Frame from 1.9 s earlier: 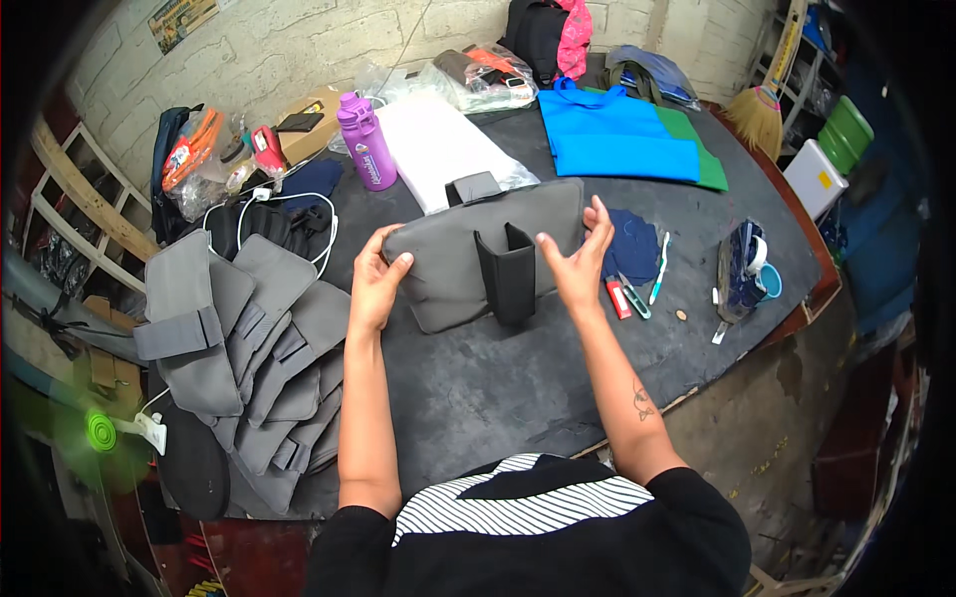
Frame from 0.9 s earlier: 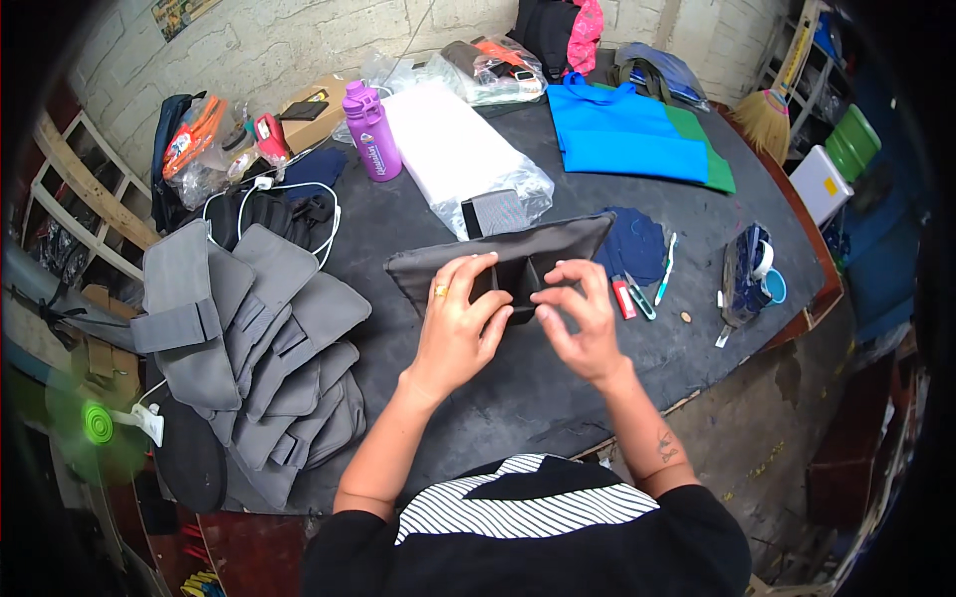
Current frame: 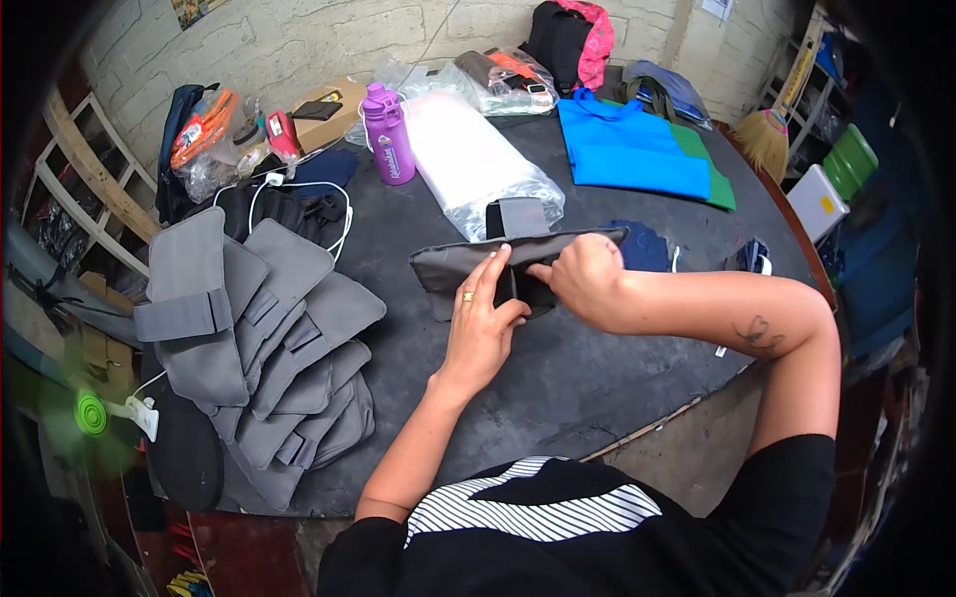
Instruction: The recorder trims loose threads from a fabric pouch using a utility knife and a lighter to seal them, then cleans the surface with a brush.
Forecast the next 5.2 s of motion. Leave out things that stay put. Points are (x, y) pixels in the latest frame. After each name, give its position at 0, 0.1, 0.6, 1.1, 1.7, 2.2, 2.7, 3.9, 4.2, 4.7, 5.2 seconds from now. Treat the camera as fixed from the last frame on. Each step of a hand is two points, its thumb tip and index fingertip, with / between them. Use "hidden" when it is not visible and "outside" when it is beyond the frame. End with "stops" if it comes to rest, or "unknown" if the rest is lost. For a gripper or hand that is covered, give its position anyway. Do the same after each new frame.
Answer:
gray fabric pouch panel with black pocket: (515, 270) (513, 267) (514, 264) (515, 264) (515, 261) (519, 264) (521, 240) (526, 241) (526, 243) (522, 241) (516, 247)
green-handled thread snips: (647, 308) (647, 308) (647, 308) (647, 308) (647, 308) (647, 308) (647, 308) (641, 305) (640, 304) (571, 242) (566, 257)
left hand: (519, 320)/(525, 313) (516, 315)/(521, 309) (515, 302)/(510, 288) (510, 292)/(507, 267) (520, 283)/(518, 271) (508, 271)/(505, 272) (468, 208)/(467, 189) (528, 231)/(510, 205) (529, 256)/(513, 243) (534, 235)/(532, 222) (528, 251)/(523, 247)
right hand: (594, 302)/(549, 263) (617, 277)/(563, 221) (530, 274)/(541, 274) (520, 277)/(528, 282) (548, 277)/(548, 267) (551, 288)/(545, 268) (538, 296)/(552, 263) (625, 307)/(633, 300) (647, 308)/(651, 304) (547, 246)/(560, 243) (548, 252)/(552, 255)

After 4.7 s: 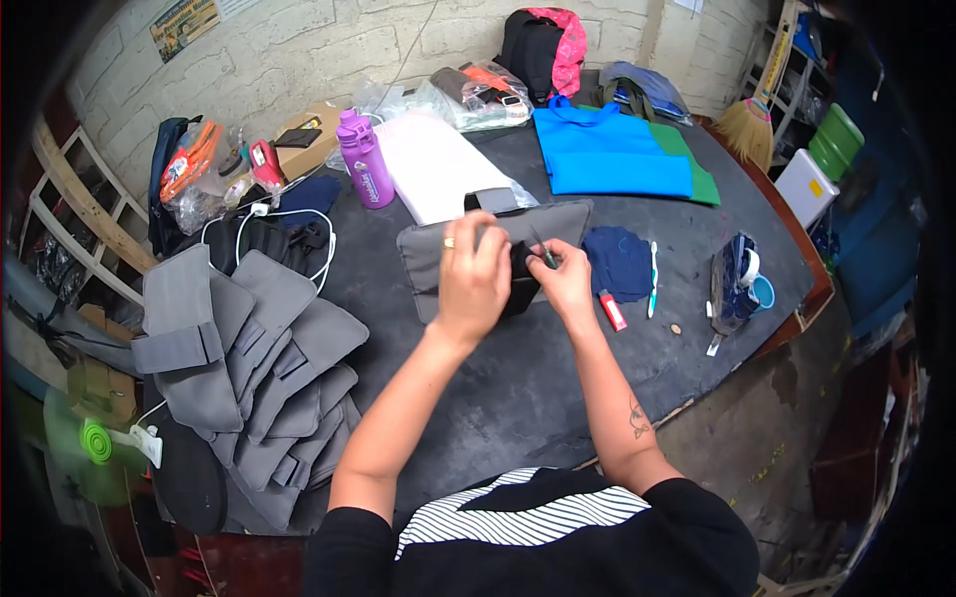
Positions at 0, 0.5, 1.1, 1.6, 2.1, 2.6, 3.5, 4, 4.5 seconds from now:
green-handled thread snips: (545, 254) (540, 270) (527, 276) (543, 271) (542, 267) (543, 270) hidden hidden (557, 223)
left hand: (506, 250)/(502, 238) (504, 266)/(499, 262) (495, 288)/(487, 270) (500, 287)/(497, 274) (486, 267)/(482, 268) (501, 300)/(497, 279) (504, 295)/(494, 260) (503, 293)/(494, 260) (494, 296)/(485, 260)
right hand: (524, 259)/(538, 255) (525, 265)/(529, 267) (522, 278)/(532, 270) (532, 278)/(532, 268) (538, 274)/(535, 261) (534, 275)/(538, 267) (546, 282)/(539, 270) (531, 291)/(520, 282) (583, 215)/(577, 201)

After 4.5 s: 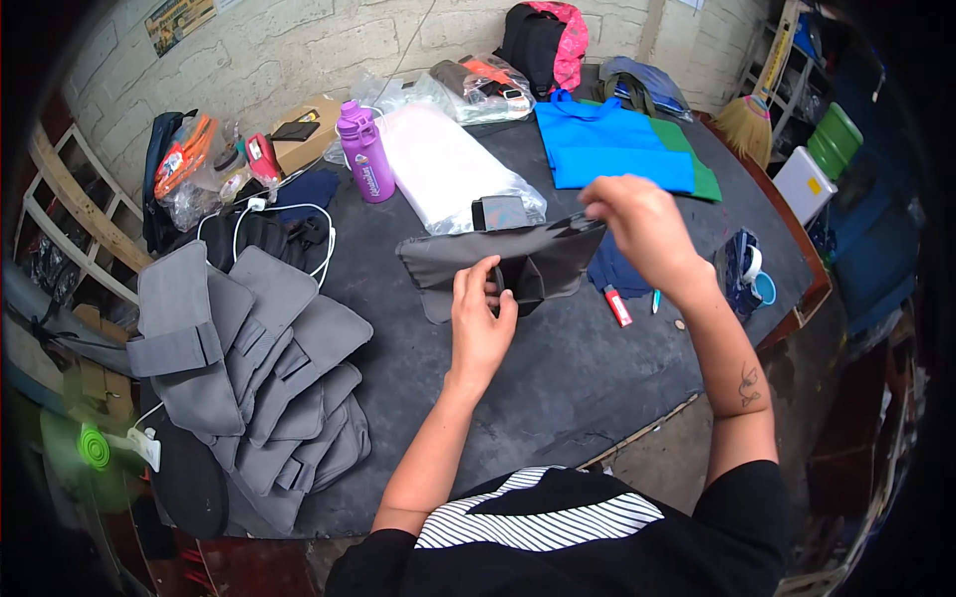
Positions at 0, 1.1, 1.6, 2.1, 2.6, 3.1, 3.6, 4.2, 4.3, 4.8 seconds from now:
green-handled thread snips: (575, 221) (604, 201) (555, 233) (542, 235) (519, 232) (572, 221) (596, 211) (593, 215) (593, 212) (575, 242)
left hand: (505, 294)/(497, 257) (523, 205)/(517, 209) (531, 196)/(526, 205) (488, 201)/(493, 201) (482, 204)/(480, 206) (497, 218)/(494, 206) (531, 191)/(524, 202) (525, 195)/(517, 205) (526, 206)/(516, 213) (535, 183)/(528, 198)
right hand: (599, 213)/(594, 199) (598, 214)/(596, 216) (548, 242)/(557, 219) (533, 244)/(538, 221) (514, 240)/(521, 217) (552, 224)/(572, 202) (568, 216)/(587, 199) (565, 220)/(581, 206) (568, 213)/(585, 200) (568, 243)/(579, 230)

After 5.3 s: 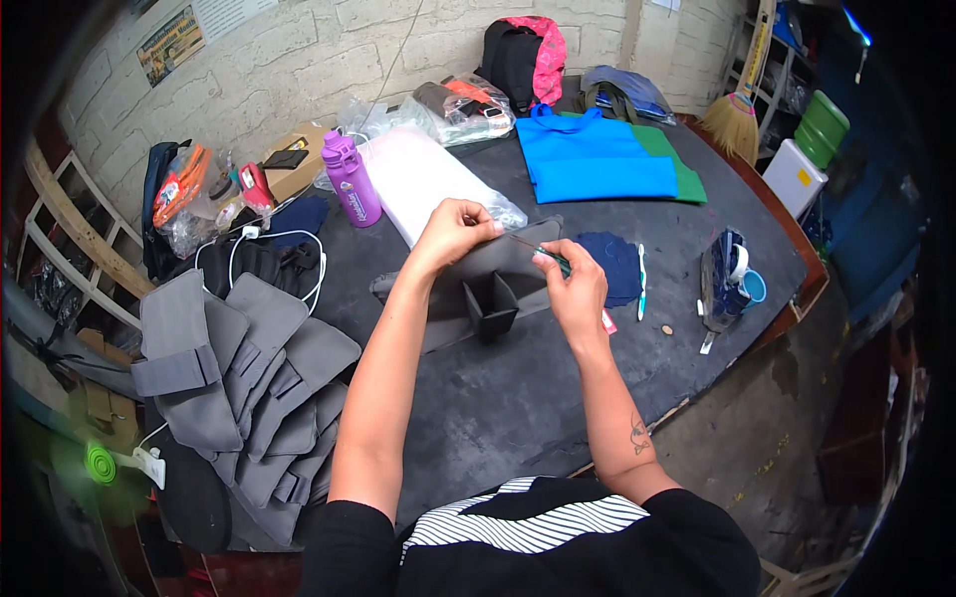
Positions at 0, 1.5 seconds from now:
gray fabric pouch panel with black pocket: (476, 288) (506, 281)
green-handled thread snips: (550, 257) (606, 217)
left hand: (503, 225)/(494, 236) (374, 227)/(419, 236)
right hand: (540, 256)/(548, 248) (583, 227)/(586, 221)

